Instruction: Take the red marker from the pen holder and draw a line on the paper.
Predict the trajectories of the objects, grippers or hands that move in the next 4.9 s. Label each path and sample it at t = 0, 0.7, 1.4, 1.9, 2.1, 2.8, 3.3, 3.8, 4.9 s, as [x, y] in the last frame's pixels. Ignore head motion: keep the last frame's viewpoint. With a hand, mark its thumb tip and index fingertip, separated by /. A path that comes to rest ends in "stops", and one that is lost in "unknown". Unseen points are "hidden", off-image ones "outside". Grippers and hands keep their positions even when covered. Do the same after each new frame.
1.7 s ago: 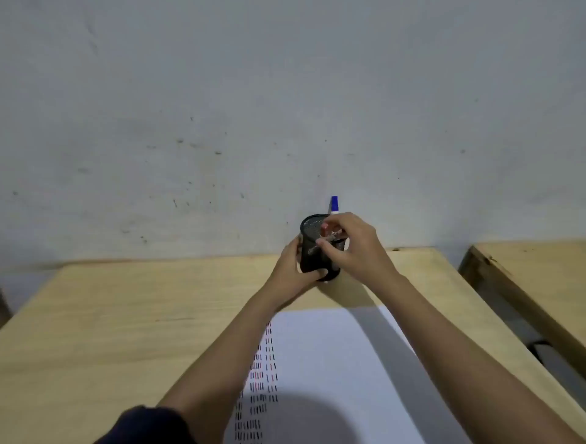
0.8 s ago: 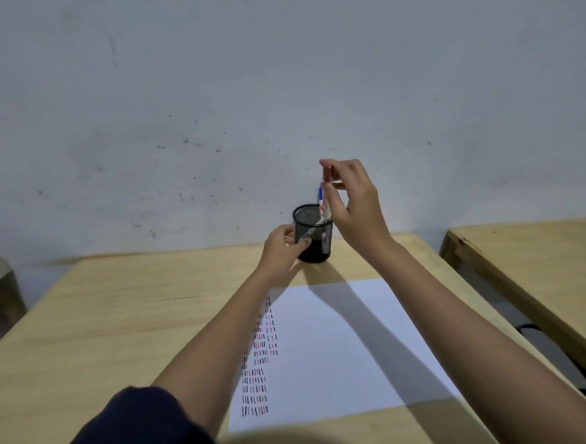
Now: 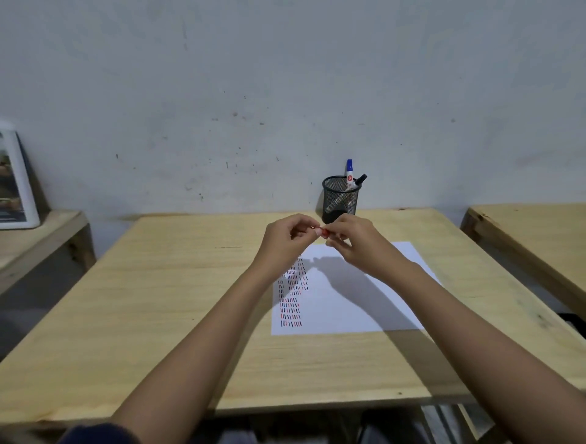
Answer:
white marker with red tip: [331, 234] [351, 226] [351, 223] [355, 234] [354, 240] [333, 260] [330, 260] [351, 255] [370, 243]
red marker cap: [322, 233] [308, 234] [256, 254] [261, 257] [260, 259] [260, 259] [260, 259] [260, 259] [310, 242]
left hand: [320, 232]/[321, 226] [302, 235]/[308, 232] [251, 250]/[257, 258] [265, 258]/[258, 259] [271, 255]/[257, 238] [299, 304]/[286, 269] [300, 305]/[286, 269] [274, 270]/[264, 243] [310, 242]/[310, 237]
right hand: [327, 238]/[321, 233] [357, 220]/[357, 221] [345, 219]/[342, 219] [330, 234]/[334, 234] [321, 243]/[331, 241] [310, 275]/[322, 271] [308, 277]/[320, 271] [316, 253]/[331, 253] [333, 239]/[346, 240]

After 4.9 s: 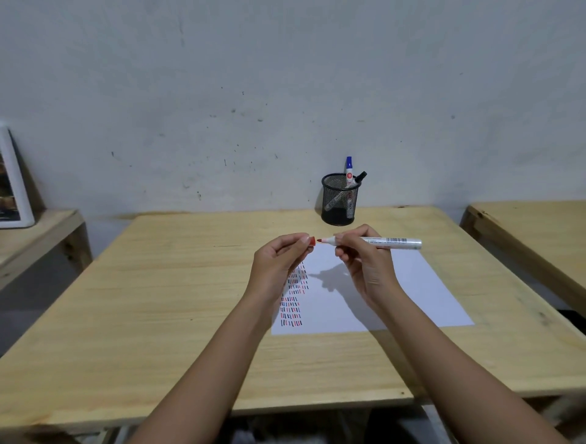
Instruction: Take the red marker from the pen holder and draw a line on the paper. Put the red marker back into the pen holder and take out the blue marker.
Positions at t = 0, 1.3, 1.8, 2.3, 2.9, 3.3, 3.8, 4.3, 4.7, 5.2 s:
white marker with red tip: [371, 242] [347, 209] [348, 182] [338, 182] [348, 187] [343, 193] stops
red marker cap: [310, 241] [334, 171] [360, 161] [339, 160] [360, 170] stops
white marker with blue tip: [350, 189] [350, 189] [350, 189] [350, 189] [350, 189] [348, 181] [360, 147] [368, 146] [352, 210] [350, 218]
blue marker cap: [349, 162] [349, 162] [349, 162] [349, 162] [349, 162] [348, 156] [370, 121] [355, 137] [338, 207] [303, 217]
left hand: [310, 241]/[310, 236] [336, 171]/[337, 164] [335, 219]/[318, 208] [348, 202]/[336, 185] [348, 202]/[337, 184] [347, 203]/[336, 186] [349, 201]/[333, 189] [331, 164]/[330, 161] [332, 198]/[334, 198] [296, 214]/[298, 212]
right hand: [334, 238]/[347, 239] [335, 214]/[335, 203] [344, 181]/[349, 175] [332, 176]/[338, 175] [362, 163]/[361, 161] [346, 168]/[348, 168] [364, 136]/[367, 130] [358, 152]/[352, 140] [339, 213]/[329, 205] [349, 217]/[350, 215]

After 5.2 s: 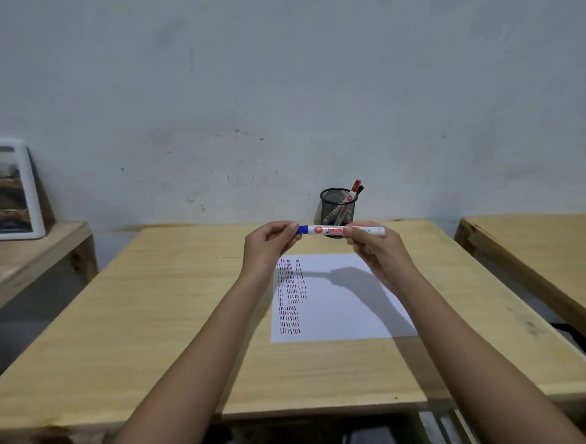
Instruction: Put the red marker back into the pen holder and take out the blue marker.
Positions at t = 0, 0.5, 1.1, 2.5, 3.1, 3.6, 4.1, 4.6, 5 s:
white marker with blue tip: [344, 231] [326, 234] [344, 244] [326, 273] [344, 267] [350, 250] [346, 240] [351, 245] [330, 246]
blue marker cap: [301, 230] [279, 242] [259, 270] [260, 278] [260, 278] [269, 273] [296, 248] [308, 249] [288, 237]
left hand: [295, 226]/[297, 224] [274, 237]/[282, 242] [261, 273]/[262, 275] [302, 319]/[288, 288] [291, 311]/[286, 292] [265, 264]/[270, 275] [293, 240]/[298, 244] [307, 241]/[309, 244] [285, 228]/[286, 228]
right hand: [345, 230]/[346, 228] [325, 232]/[322, 229] [323, 245]/[328, 244] [308, 282]/[312, 277] [319, 263]/[320, 265] [328, 248]/[325, 248] [320, 240]/[322, 242] [317, 243]/[321, 244] [332, 249]/[334, 242]

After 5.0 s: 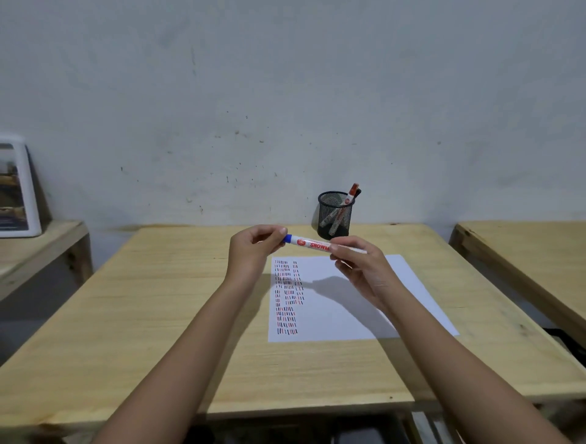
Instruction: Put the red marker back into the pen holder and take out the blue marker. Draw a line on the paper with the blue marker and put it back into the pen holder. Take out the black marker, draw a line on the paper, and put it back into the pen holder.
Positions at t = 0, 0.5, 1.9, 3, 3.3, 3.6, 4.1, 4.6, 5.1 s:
white marker with blue tip: [328, 247] [332, 271] [342, 204] [343, 212] stops
blue marker cap: [287, 238] [324, 230] hidden [357, 194] stops
white marker with black tip: [342, 216] hidden hidden [348, 194] [364, 166] [363, 156] [327, 188] [319, 212] [321, 228]
black marker cap: [357, 193] [357, 193] [357, 193] [363, 180] [382, 145] [375, 133] [300, 161] [275, 213] [282, 242]
left hand: [284, 229]/[285, 229] [334, 220]/[333, 214] [344, 217]/[330, 205] [342, 220]/[331, 209] [334, 211]/[328, 205] [359, 172]/[349, 155] [322, 178]/[319, 181] [286, 214]/[288, 211] [287, 237]/[291, 244]
right hand: [330, 250]/[332, 244] [324, 262]/[327, 255] [348, 185]/[346, 189] [361, 185]/[363, 178] [384, 148]/[382, 137] [376, 136]/[374, 124] [333, 183]/[330, 178] [328, 213]/[328, 212] [311, 222]/[306, 229]

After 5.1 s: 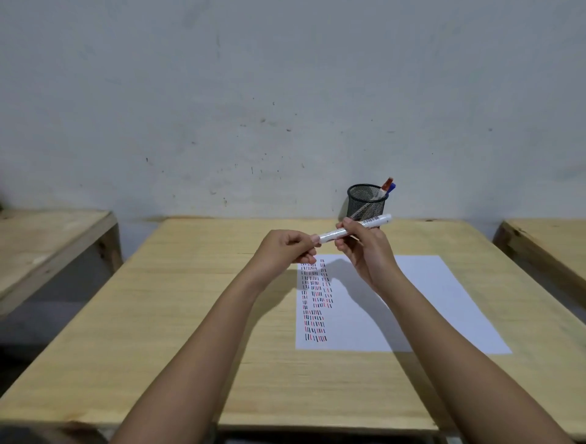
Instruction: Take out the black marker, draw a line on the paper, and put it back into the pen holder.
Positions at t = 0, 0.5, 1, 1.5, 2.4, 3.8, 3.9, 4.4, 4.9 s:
white marker with black tip: [354, 228] [378, 228] [380, 258] [378, 263] [376, 263] [365, 274] [365, 274] [391, 264] [397, 240]
black marker cap: [311, 242] [297, 254] [286, 265] [289, 266] [294, 261] [294, 264] [294, 264] [294, 264] [312, 243]
left hand: [317, 237]/[321, 243] [284, 250]/[287, 253] [287, 273]/[285, 272] [291, 272]/[293, 275] [295, 268]/[290, 266] [300, 303]/[283, 273] [300, 303]/[283, 273] [303, 286]/[283, 257] [308, 235]/[311, 237]
right hand: [343, 219]/[338, 227] [370, 223]/[359, 222] [346, 262]/[355, 263] [347, 265]/[354, 268] [345, 266]/[352, 270] [339, 288]/[350, 292] [340, 290]/[352, 290] [360, 254]/[367, 262] [367, 232]/[374, 236]

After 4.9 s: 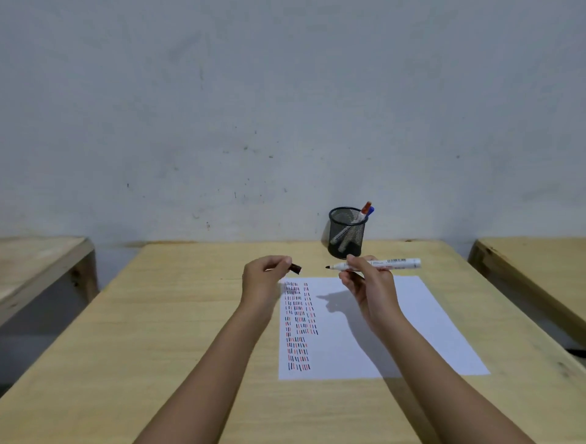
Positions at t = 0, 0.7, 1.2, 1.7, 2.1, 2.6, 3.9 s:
white marker with black tip: [375, 265] [378, 256] [371, 255] [370, 257] [340, 273] [349, 261] [361, 216]
black marker cap: [294, 268] [325, 259] [321, 260] [322, 260] [306, 241] [345, 225] [368, 196]
left hand: [290, 260]/[294, 262] [319, 255]/[322, 255] [317, 256]/[319, 257] [317, 260]/[319, 256] [305, 234]/[306, 227] [345, 213]/[347, 213] [359, 235]/[343, 218]
right hand: [347, 257]/[354, 261] [344, 250]/[352, 253] [333, 250]/[340, 254] [339, 253]/[340, 252] [346, 283]/[340, 271] [338, 255]/[340, 250] [362, 206]/[361, 201]

